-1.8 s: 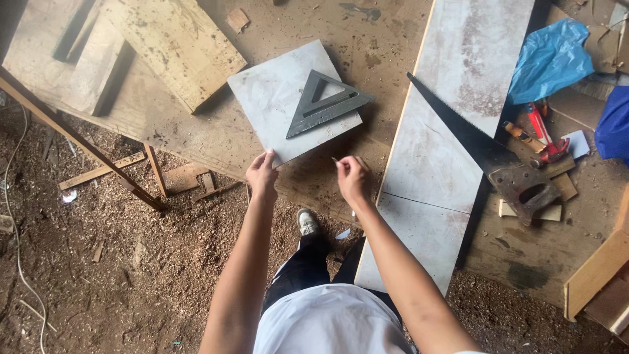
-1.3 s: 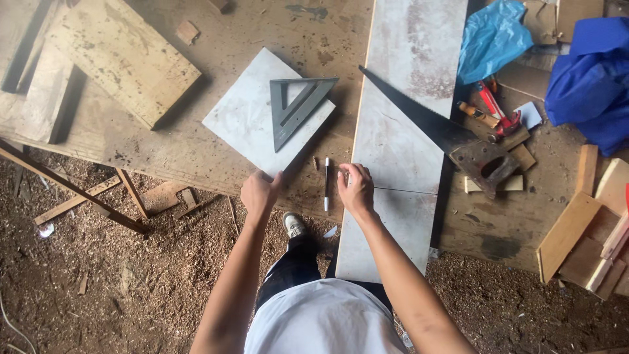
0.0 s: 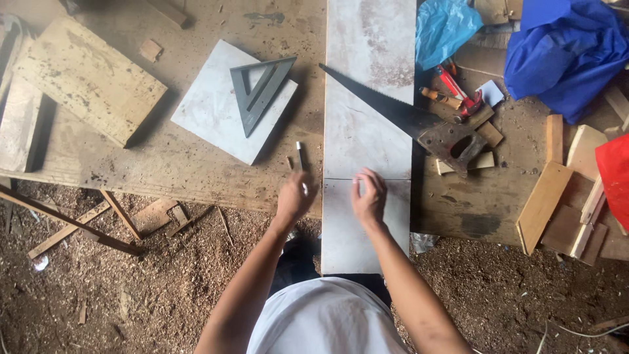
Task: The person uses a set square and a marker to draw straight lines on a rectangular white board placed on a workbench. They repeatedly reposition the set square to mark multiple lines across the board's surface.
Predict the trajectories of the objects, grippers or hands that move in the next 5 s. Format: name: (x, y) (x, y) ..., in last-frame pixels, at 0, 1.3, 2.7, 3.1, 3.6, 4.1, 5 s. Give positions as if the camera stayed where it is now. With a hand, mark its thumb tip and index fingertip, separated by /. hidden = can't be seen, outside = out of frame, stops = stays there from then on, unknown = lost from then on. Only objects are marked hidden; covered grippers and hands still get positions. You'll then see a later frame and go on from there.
long white board: (369, 133) (379, 131) (380, 46) (382, 59) stops
gray triangular set square: (258, 88) (258, 88) (258, 88) (258, 88) (258, 88) (294, 81) (317, 107)
left hand: (311, 184)/(310, 181) (326, 227)/(306, 221) (317, 233)/(301, 243) (326, 171)/(299, 171) (324, 148)/(299, 145) (320, 144)/(296, 142) (310, 146)/(287, 152)
right hand: (355, 180)/(357, 176) (400, 187)/(409, 186) (371, 136)/(369, 131) (328, 149)/(322, 143) (305, 121)/(283, 93) (298, 127)/(288, 90) (312, 139)/(295, 113)

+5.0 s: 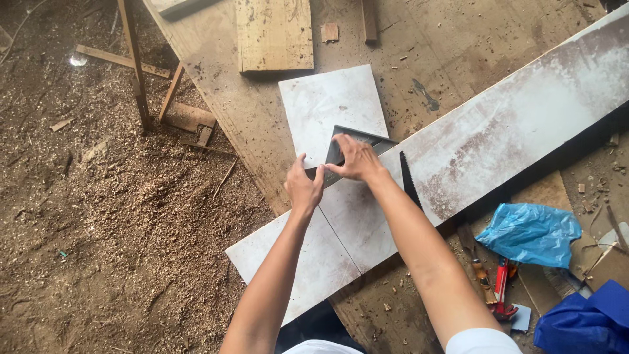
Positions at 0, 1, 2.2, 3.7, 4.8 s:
gray triangular set square: (354, 150) (299, 248) (332, 270) (311, 257) (317, 256)
left hand: (321, 167)/(303, 155) (327, 259)/(328, 266) (324, 262)/(308, 224) (296, 245)/(294, 224) (300, 241)/(302, 225)
right hand: (328, 165)/(336, 138) (321, 240)/(323, 223) (417, 268)/(425, 258) (331, 233)/(325, 210) (357, 268)/(342, 251)

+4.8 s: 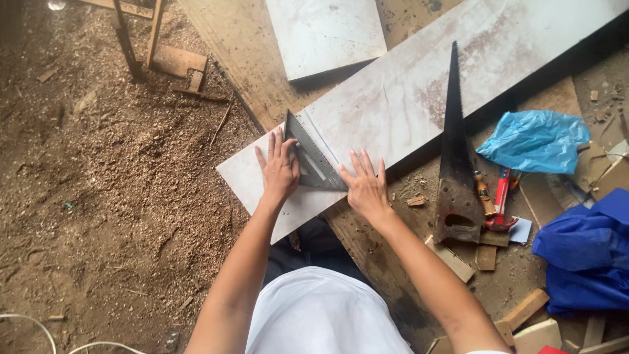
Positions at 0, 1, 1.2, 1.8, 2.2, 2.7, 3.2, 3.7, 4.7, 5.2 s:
hand saw: (456, 157) (456, 157) (456, 157) (456, 157) (456, 157) (456, 157) (462, 153) (482, 172) (491, 196) (491, 196)
left hand: (295, 159)/(295, 142) (292, 163)/(300, 143) (294, 161)/(300, 144) (334, 172)/(316, 139) (400, 196)/(403, 170) (411, 199)/(417, 173) (386, 172)/(383, 135) (385, 167)/(391, 133) (311, 121)/(288, 96) (267, 131)/(246, 128)
right hand: (354, 183)/(339, 167) (363, 188)/(341, 164) (347, 160)/(326, 137) (416, 209)/(422, 193) (414, 195)/(438, 179) (418, 203)/(432, 189) (432, 208)/(461, 209) (454, 220)/(469, 221) (365, 182)/(369, 177) (346, 167)/(347, 173)

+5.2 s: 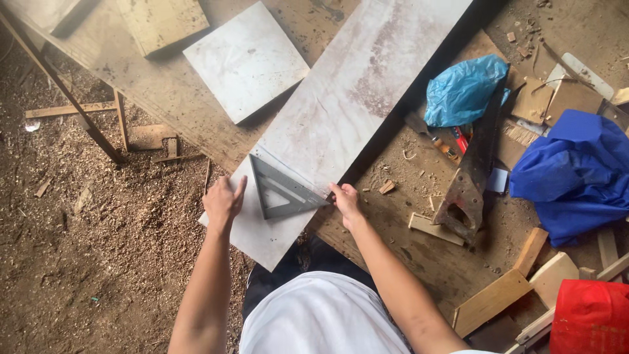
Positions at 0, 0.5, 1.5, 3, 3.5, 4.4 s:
long white board: (344, 108) (337, 105) (339, 105) (311, 107) (315, 111) (345, 107)
gray triangular set square: (280, 191) (276, 188) (277, 192) (260, 181) (259, 179) (286, 190)
left hand: (245, 179)/(228, 182) (234, 167)/(230, 187) (248, 172)/(234, 180) (252, 176)/(256, 182) (242, 174)/(234, 178) (267, 186)/(245, 190)
right hand: (331, 184)/(335, 189) (330, 181)/(330, 182) (327, 171)/(344, 174) (283, 181)/(299, 170) (316, 179)/(315, 184) (339, 185)/(347, 200)

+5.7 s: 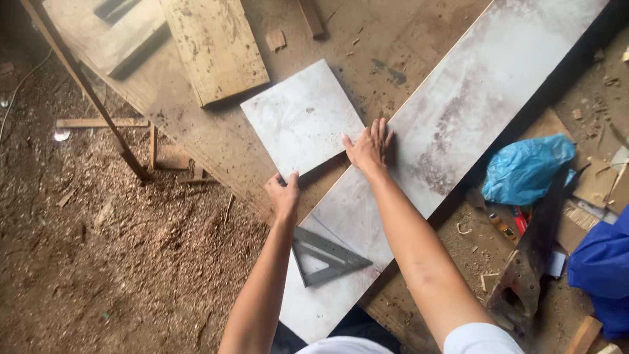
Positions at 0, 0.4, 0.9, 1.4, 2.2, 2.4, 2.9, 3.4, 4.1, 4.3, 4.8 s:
small white square board: (303, 118) (286, 95) (290, 114) (289, 123) stops
hand saw: (539, 241) (539, 241) (539, 241) (539, 241) (539, 241) (532, 251) (486, 262) (490, 261) (462, 227) (467, 229) (463, 225)
light blue plastic bag: (526, 169) (526, 169) (526, 169) (526, 169) (526, 169) (526, 169) (526, 171) (524, 165) (486, 148) (486, 150) (480, 148)
left hand: (295, 172)/(284, 174) (226, 125)/(222, 133) (261, 163)/(252, 164) (301, 218)/(290, 210) (427, 277)/(425, 253) (466, 305)/(463, 287) (455, 298)/(444, 298) (453, 291)/(441, 288) (429, 270)/(407, 280) (432, 271)/(411, 281) (427, 270)/(411, 273)
right hand: (345, 133)/(369, 123) (352, 101)/(350, 99) (352, 139)/(355, 136) (359, 256)/(371, 238) (478, 315)/(506, 307) (481, 315)/(498, 303) (439, 316)/(451, 307) (463, 325)/(486, 320) (511, 273)/(555, 262) (500, 276)/(537, 264) (519, 304)/(534, 296)

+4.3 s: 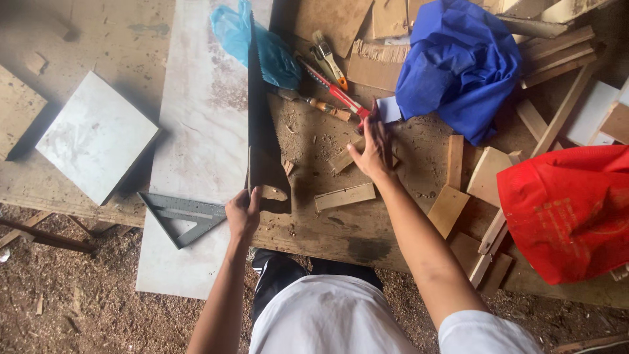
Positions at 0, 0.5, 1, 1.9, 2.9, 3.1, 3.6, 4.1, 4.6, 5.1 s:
long white board: (204, 143) (204, 143) (204, 143) (204, 143) (204, 143) (188, 154) (200, 152) (206, 161) (223, 174) (217, 164)
gray triangular set square: (182, 216) (182, 216) (182, 216) (182, 216) (182, 216) (182, 216) (182, 216) (193, 236) (212, 236) (202, 231)
hand saw: (262, 133) (253, 132) (249, 142) (227, 157) (257, 175) (279, 192) (262, 182) (275, 188) stops
light blue plastic bag: (255, 47) (250, 49) (266, 64) stops
left hand: (258, 187)/(249, 206) (248, 190)/(244, 200) (241, 205)/(231, 193) (136, 266)/(122, 258) (123, 214)/(107, 201) (118, 202)/(100, 191) (125, 189)/(137, 189) (147, 199)/(155, 198) (139, 210)/(150, 206) (149, 196)/(160, 198)
right hand: (349, 148)/(369, 117) (372, 162)/(381, 146) (351, 185)/(363, 169) (260, 262)/(266, 249) (272, 224)/(275, 222) (276, 232)/(271, 234) (232, 215)/(250, 210) (177, 254)/(199, 232) (194, 256)/(216, 227) (186, 239)/(202, 220)

